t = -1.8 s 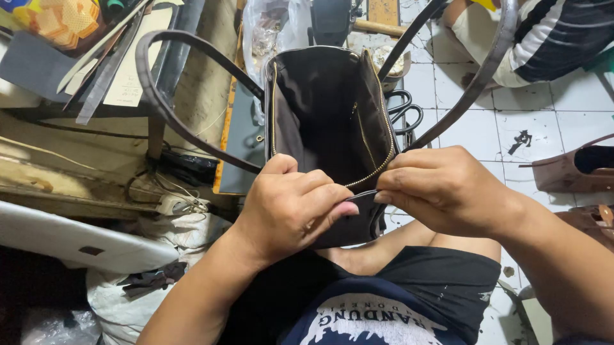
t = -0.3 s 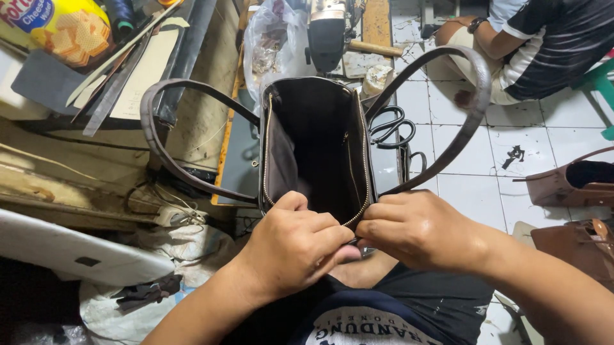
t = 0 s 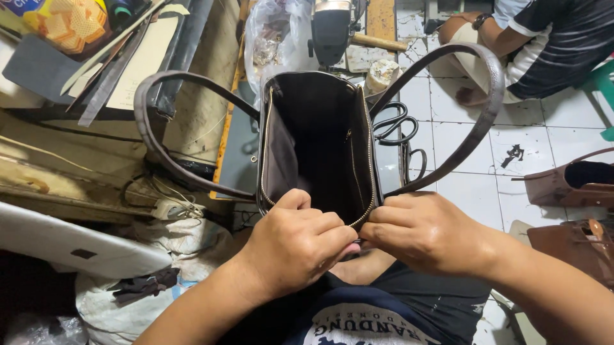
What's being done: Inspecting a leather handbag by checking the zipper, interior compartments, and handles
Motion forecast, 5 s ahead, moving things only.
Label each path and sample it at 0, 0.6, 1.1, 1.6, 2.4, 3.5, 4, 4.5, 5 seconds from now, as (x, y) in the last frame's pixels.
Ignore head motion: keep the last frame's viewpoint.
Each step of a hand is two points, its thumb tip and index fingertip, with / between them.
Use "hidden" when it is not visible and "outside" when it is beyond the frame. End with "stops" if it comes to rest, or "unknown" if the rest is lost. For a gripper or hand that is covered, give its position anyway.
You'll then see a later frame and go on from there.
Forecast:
dark brown leather handbag: (318, 151) (335, 150) (337, 142) (339, 147) (335, 146) (329, 145) (330, 146) (336, 139) (333, 139)
left hand: (360, 240)/(340, 242) (357, 226)/(334, 229) (355, 223)/(333, 222) (346, 225)/(339, 222) (345, 223)/(344, 221) (301, 221)/(315, 219) (340, 235)/(342, 214) (398, 221)/(385, 215) (394, 216)/(382, 220)
right hand: (378, 241)/(364, 236) (402, 208)/(397, 205) (411, 194)/(408, 192) (398, 212)/(397, 211) (371, 227)/(357, 220) (372, 226)/(378, 215) (402, 239)/(408, 208) (411, 210)/(406, 197) (403, 204)/(388, 205)

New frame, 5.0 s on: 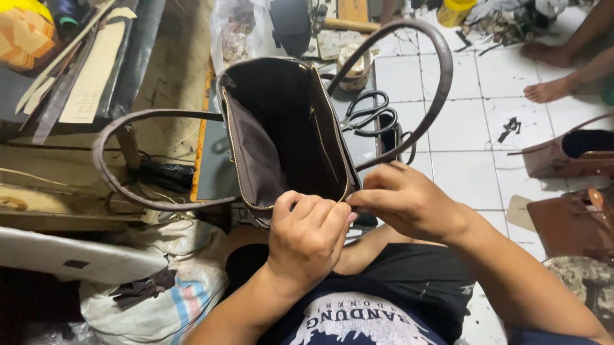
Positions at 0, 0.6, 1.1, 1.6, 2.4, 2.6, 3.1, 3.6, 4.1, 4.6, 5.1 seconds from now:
dark brown leather handbag: (288, 136) (290, 138) (291, 133) (297, 142) (303, 147) (303, 148) (291, 148) (302, 144) stops
left hand: (352, 210)/(342, 215) (348, 216)/(341, 213) (337, 213)/(327, 220) (261, 216)/(262, 210) (289, 185)/(291, 177) (295, 179)/(291, 174) (291, 160)/(295, 157) (305, 158)/(303, 155) (328, 174)/(329, 164) (340, 174)/(332, 171) (336, 172)/(329, 171)
right hand: (366, 196)/(351, 198) (364, 207)/(358, 204) (360, 211)/(349, 199) (360, 213)/(347, 202) (362, 196)/(351, 193) (339, 219)/(344, 193) (347, 180)/(344, 155) (355, 170)/(352, 154) (347, 170)/(351, 171) (352, 174)/(350, 171) (349, 176)/(348, 171)

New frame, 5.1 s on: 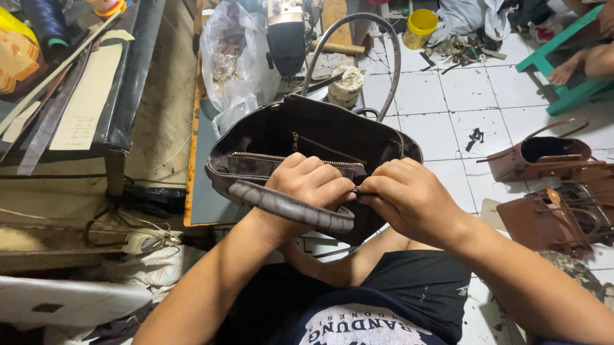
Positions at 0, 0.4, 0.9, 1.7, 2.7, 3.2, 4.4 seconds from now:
dark brown leather handbag: (315, 163) (315, 164) (319, 163) (311, 166) (302, 164) stops
left hand: (356, 188)/(345, 188) (359, 186)/(349, 185) (358, 193)/(349, 194) (350, 207)/(332, 193) (338, 203)/(321, 190) (353, 214)/(348, 194) (355, 206)/(346, 197)
right hand: (362, 192)/(361, 187) (365, 190)/(363, 185) (365, 197)/(362, 194) (362, 206)/(369, 199) (363, 199)/(364, 195) stops

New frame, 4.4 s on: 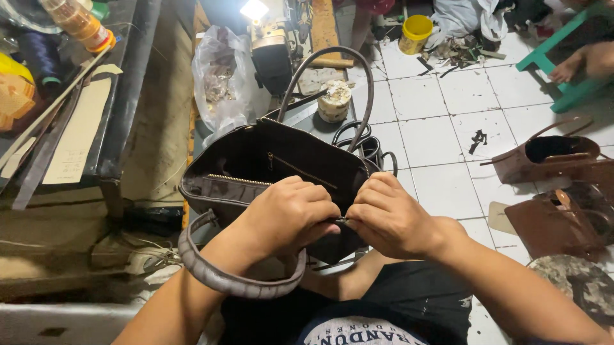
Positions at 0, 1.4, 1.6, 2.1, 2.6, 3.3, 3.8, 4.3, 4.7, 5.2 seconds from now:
dark brown leather handbag: (283, 184) (282, 185) (281, 185) (281, 186) (285, 186) (282, 185) (284, 185) (291, 187) (291, 187) (295, 195)
left hand: (340, 225)/(332, 215) (336, 231)/(327, 229) (334, 232)/(325, 228) (334, 225)/(327, 219) (324, 214)/(318, 209) (315, 213)/(310, 204) (306, 209)/(299, 205) (303, 212)/(299, 209) (208, 278)/(217, 266) (219, 215)/(213, 184)
right hand: (348, 217)/(351, 218) (356, 220)/(360, 212) (363, 216)/(367, 210) (375, 201)/(376, 196) (353, 212)/(357, 207) (340, 209)/(347, 207) (322, 209)/(331, 204) (312, 212)/(317, 209) (312, 219)/(323, 215) (311, 226)/(319, 220)

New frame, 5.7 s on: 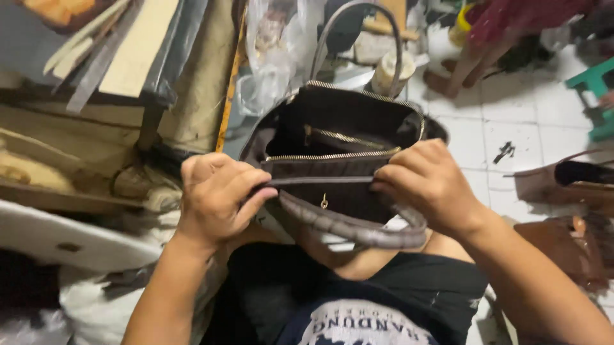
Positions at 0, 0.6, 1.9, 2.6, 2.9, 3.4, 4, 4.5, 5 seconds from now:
dark brown leather handbag: (338, 158) (344, 166) (346, 153) (342, 146) (344, 145) (345, 146) (344, 148) stops
left hand: (276, 190)/(268, 177) (278, 192)/(284, 184) (310, 191)/(301, 182) (302, 185)/(292, 178) (301, 185)/(294, 179) (302, 186)/(296, 178) (287, 186)/(281, 178) (262, 116)/(263, 101) (271, 107)/(269, 107)
right hand: (373, 182)/(380, 174) (360, 191)/(387, 185) (367, 192)/(377, 182) (402, 186)/(416, 166) (401, 187)/(413, 175) (403, 182)/(411, 173) (404, 183)/(412, 177) (405, 189)/(414, 185) (407, 194)/(414, 190)

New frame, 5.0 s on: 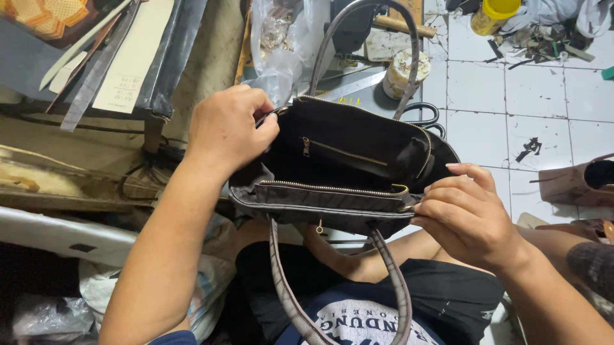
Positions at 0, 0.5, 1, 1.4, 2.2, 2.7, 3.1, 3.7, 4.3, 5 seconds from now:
dark brown leather handbag: (343, 169) (341, 170) (340, 157) (340, 143) (341, 140) (344, 141) (343, 143) (338, 145) stops
left hand: (269, 118)/(267, 117) (262, 124)/(261, 123) (234, 128)/(233, 125) (250, 203)/(258, 184) (269, 206)/(265, 193) (281, 202)/(277, 201) (282, 217)/(277, 207) (281, 211)/(278, 207) (286, 218)/(279, 212) (260, 216)/(251, 204)
right hand: (413, 217)/(421, 212) (408, 216)/(412, 200) (432, 180)/(431, 176) (425, 173)/(429, 162) (427, 170)/(431, 161) (428, 171)/(432, 162) (430, 170)/(430, 153) (298, 207)/(298, 203) (293, 228)/(306, 211) (301, 209)/(306, 201)

